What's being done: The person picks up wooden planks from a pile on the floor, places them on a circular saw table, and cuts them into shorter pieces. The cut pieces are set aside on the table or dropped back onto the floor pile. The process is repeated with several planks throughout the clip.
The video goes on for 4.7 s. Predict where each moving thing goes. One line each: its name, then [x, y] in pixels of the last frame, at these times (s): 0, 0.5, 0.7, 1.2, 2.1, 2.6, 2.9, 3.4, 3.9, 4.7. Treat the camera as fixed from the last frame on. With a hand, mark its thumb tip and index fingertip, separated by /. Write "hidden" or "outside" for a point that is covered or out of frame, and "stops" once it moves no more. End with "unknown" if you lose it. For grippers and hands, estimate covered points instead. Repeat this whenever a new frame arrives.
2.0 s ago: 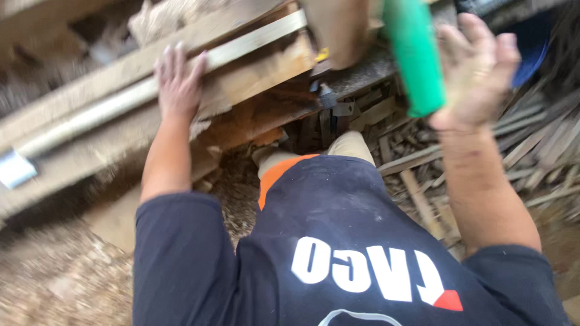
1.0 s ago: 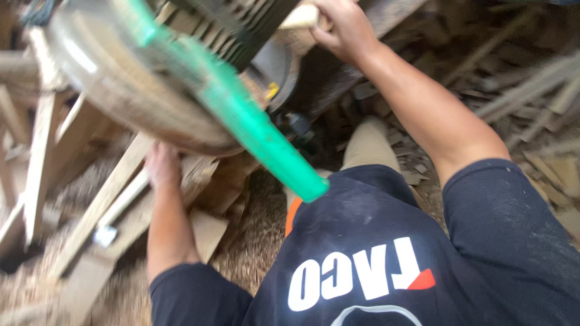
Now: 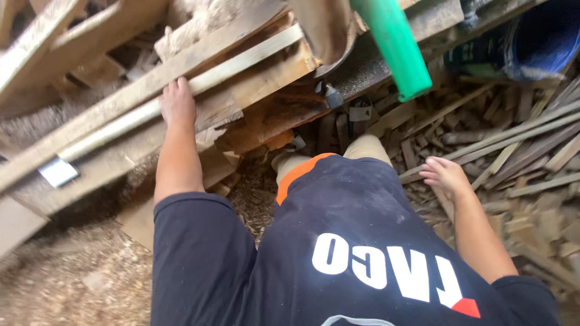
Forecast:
long pale wooden strip: [186, 90] [186, 106] [188, 109] [204, 89] [107, 233] [222, 224] [266, 182] [314, 150] [332, 120] [302, 61]
left hand: [187, 92]/[183, 81] [197, 100]/[197, 90] [201, 110]/[192, 92] [182, 82]/[192, 95] [100, 234]/[122, 234] [230, 223]/[218, 224] [274, 189]/[259, 182] [206, 174]/[186, 174] [201, 173]/[195, 177] [177, 120]/[167, 120]
right hand: [427, 156]/[424, 154] [426, 160]/[425, 157] [421, 155]/[419, 153] [418, 144]/[418, 144] [395, 149]/[396, 145] [385, 144]/[387, 138] [384, 124]/[371, 129] [434, 99]/[416, 94] [454, 60]/[428, 58] outside

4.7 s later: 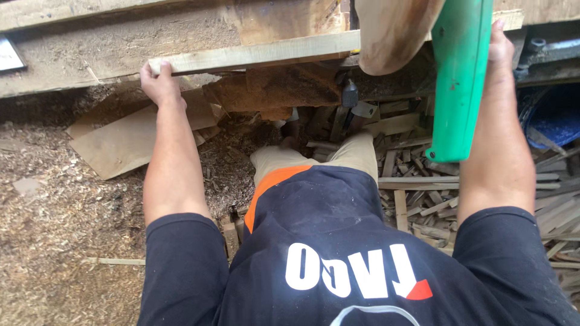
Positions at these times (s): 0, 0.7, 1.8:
long pale wooden strip: [333, 43] [336, 8] hidden
left hand: [162, 52]/[150, 46] [188, 42]/[174, 14] unknown
right hand: outside [497, 13]/[467, 23] [536, 130]/[514, 127]

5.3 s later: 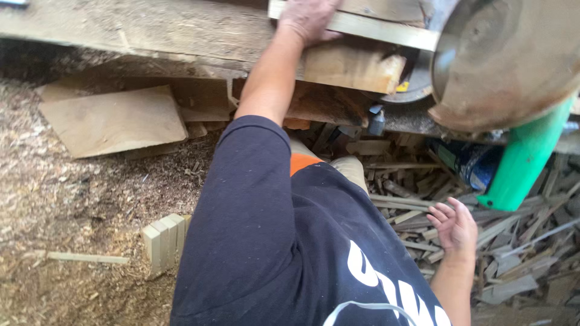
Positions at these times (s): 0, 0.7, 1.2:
miter saw head with green handle: [535, 131] [535, 131] [536, 146]
right hand: [461, 202]/[449, 196] [571, 199]/[526, 178] [494, 176]/[492, 168]

